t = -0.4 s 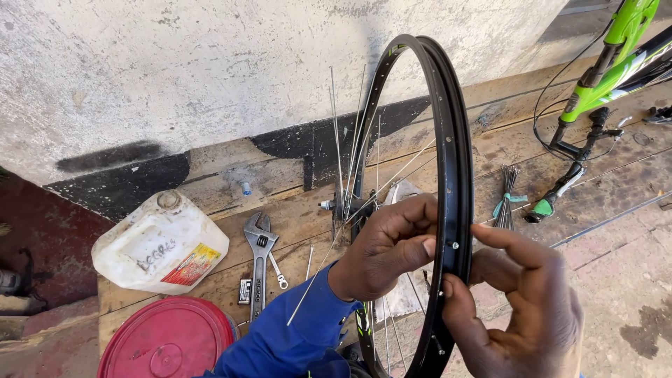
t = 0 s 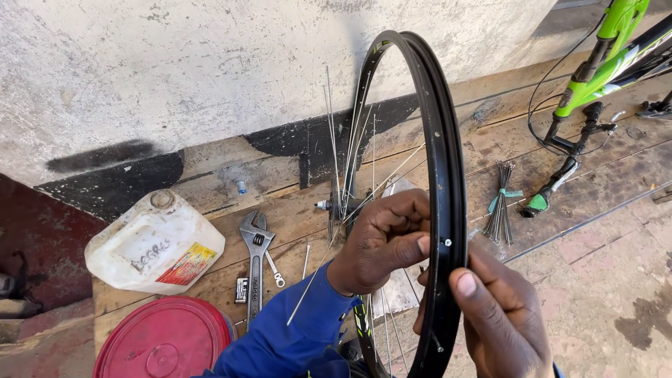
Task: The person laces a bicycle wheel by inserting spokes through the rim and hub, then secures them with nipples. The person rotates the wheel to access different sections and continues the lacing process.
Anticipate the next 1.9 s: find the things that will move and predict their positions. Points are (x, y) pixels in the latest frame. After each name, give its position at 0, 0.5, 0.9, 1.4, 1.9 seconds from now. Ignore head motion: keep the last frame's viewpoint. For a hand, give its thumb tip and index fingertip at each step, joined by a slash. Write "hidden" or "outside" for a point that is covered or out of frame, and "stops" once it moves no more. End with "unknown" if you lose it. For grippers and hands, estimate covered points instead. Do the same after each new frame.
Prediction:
left hand: (434, 244)/(439, 239) (432, 245)/(444, 255) (433, 237)/(439, 261) (434, 237)/(439, 262) (424, 256)/(432, 246)
right hand: (462, 273)/(421, 243) (473, 259)/(425, 243) (471, 263)/(421, 279) (472, 266)/(421, 279) (471, 274)/(422, 276)

